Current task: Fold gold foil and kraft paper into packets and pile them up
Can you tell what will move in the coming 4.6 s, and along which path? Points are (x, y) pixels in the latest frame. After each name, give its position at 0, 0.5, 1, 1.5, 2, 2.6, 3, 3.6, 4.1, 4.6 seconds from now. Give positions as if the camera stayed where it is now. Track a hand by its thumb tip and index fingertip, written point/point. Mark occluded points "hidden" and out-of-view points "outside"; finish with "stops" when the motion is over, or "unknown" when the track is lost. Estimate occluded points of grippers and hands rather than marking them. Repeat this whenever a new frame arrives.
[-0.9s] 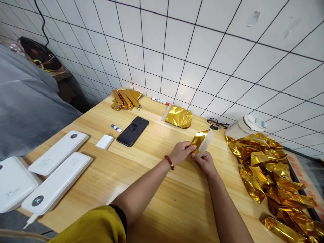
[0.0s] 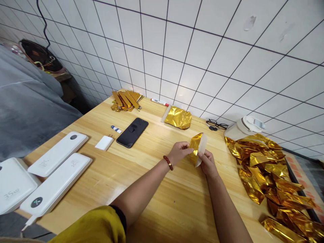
gold foil paper sheet: (198, 147) (193, 162) (191, 168) (193, 149) (191, 143) (189, 144) (184, 147) (186, 145) (193, 143) (193, 144)
left hand: (195, 149)/(188, 153) (196, 149)/(191, 154) (198, 153)/(189, 159) (189, 139)/(189, 146) (185, 136)/(184, 137) (185, 139)/(185, 134) (182, 141)/(180, 137) (182, 135)/(184, 134) (189, 139)/(187, 137) (191, 141)/(186, 138)
right hand: (198, 154)/(196, 155) (195, 155)/(194, 155) (197, 151)/(197, 154) (202, 150)/(196, 146) (194, 151)/(193, 149) (193, 152)/(192, 147) (192, 153)/(190, 149) (194, 149)/(195, 141) (203, 146)/(205, 144) (202, 147)/(204, 145)

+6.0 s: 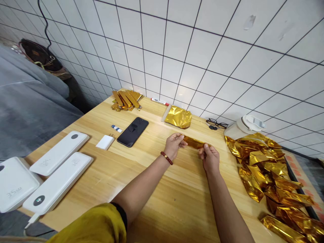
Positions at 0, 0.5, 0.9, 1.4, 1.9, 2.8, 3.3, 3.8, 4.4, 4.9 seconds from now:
gold foil paper sheet: (194, 142) (193, 142) (194, 143) (196, 143) (196, 145) (197, 144) (199, 145) (197, 143) (199, 142) (257, 146)
left hand: (186, 135)/(183, 136) (188, 137)/(185, 134) (189, 139)/(189, 134) (191, 139)/(189, 131) (192, 140)/(194, 140) (196, 146)/(194, 136) (197, 147)/(198, 137) (192, 142)/(192, 133) (187, 136)/(182, 127) (187, 134)/(184, 128)
right hand: (205, 144)/(203, 148) (201, 146)/(198, 143) (200, 145)/(198, 141) (204, 145)/(202, 139) (204, 145)/(202, 140) (206, 144)/(201, 140) (208, 144)/(201, 140) (204, 146)/(201, 138) (210, 143)/(203, 139) (265, 145)/(256, 148)

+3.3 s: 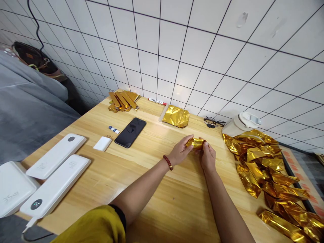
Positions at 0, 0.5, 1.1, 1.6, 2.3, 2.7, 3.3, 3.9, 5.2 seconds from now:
gold foil paper sheet: (196, 143) (194, 142) (197, 141) (253, 142) (255, 139) hidden hidden hidden hidden
gold foil paper sheet: (175, 116) (175, 116) (175, 116) (175, 116) (175, 116) (175, 115) (178, 112) (202, 150) (198, 146)
left hand: (194, 146)/(195, 136) (189, 141)/(189, 132) (184, 135)/(180, 126) (184, 133)/(182, 127) (181, 132)/(182, 131) (169, 129)/(172, 127) (168, 129)/(169, 127) (193, 146)/(195, 143) (186, 141)/(185, 134)
right hand: (205, 142)/(199, 138) (201, 144)/(199, 137) (208, 141)/(201, 138) (261, 141)/(253, 144) (208, 140)/(206, 139) (172, 126)/(172, 118) (188, 114)/(185, 113) (219, 150)/(216, 148) unknown

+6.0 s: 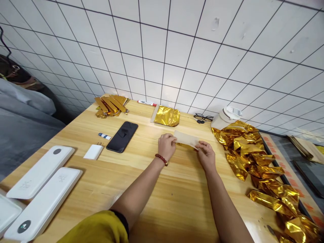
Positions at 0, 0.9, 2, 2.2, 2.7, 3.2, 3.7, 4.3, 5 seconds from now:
gold foil paper sheet: (186, 141) (187, 142) (187, 144) (188, 144) (192, 145) (193, 145) (191, 139) (189, 140) (183, 136)
left hand: (172, 142)/(177, 140) (178, 144)/(176, 139) (177, 145)/(176, 131) (178, 145)/(175, 131) (179, 144)/(182, 140) (188, 148)/(181, 130) (182, 139)/(180, 138) (181, 137)/(183, 137) (177, 134)/(180, 133)
right hand: (199, 150)/(195, 147) (194, 147)/(199, 140) (195, 148)/(201, 138) (197, 147)/(203, 138) (205, 150)/(203, 136) (203, 146)/(205, 139) (199, 151)/(198, 138) (198, 146)/(197, 142) (192, 149)/(191, 144)

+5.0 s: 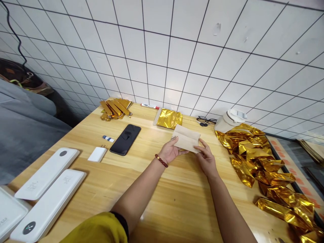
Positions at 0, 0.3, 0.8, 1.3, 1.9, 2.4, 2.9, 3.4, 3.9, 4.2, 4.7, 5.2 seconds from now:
gold foil paper sheet: (186, 139) (189, 140) (194, 142) (192, 145) (189, 142) (194, 144) stops
left hand: (180, 137)/(183, 136) (184, 145)/(187, 140) (184, 141)/(179, 131) (185, 144)/(182, 135) (186, 147)/(184, 143) (182, 142)/(182, 140) (177, 147)/(183, 147) (182, 145)/(183, 144) (182, 144)/(183, 141) (180, 145)/(182, 140) (179, 147)/(181, 138) (183, 154)/(185, 139)
right hand: (196, 152)/(195, 147) (201, 150)/(199, 146) (206, 148)/(206, 145) (204, 149)/(206, 145) (202, 150)/(203, 148) (205, 148)/(207, 144) (206, 154)/(204, 149) (202, 150)/(201, 147) unknown

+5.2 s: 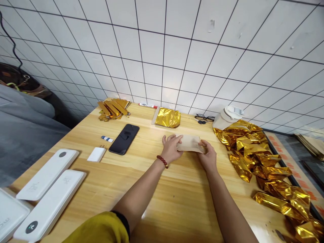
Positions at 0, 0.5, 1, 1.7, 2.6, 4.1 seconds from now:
left hand: (182, 152)/(183, 137) (179, 146)/(181, 140) (177, 147)/(181, 147) (176, 144)/(177, 133) (178, 145)/(176, 128) (181, 139)/(179, 133)
right hand: (198, 150)/(201, 141) (198, 149)/(199, 143) (202, 150)/(198, 148) (198, 149)/(204, 140) (197, 147)/(211, 137) (192, 151)/(194, 148)

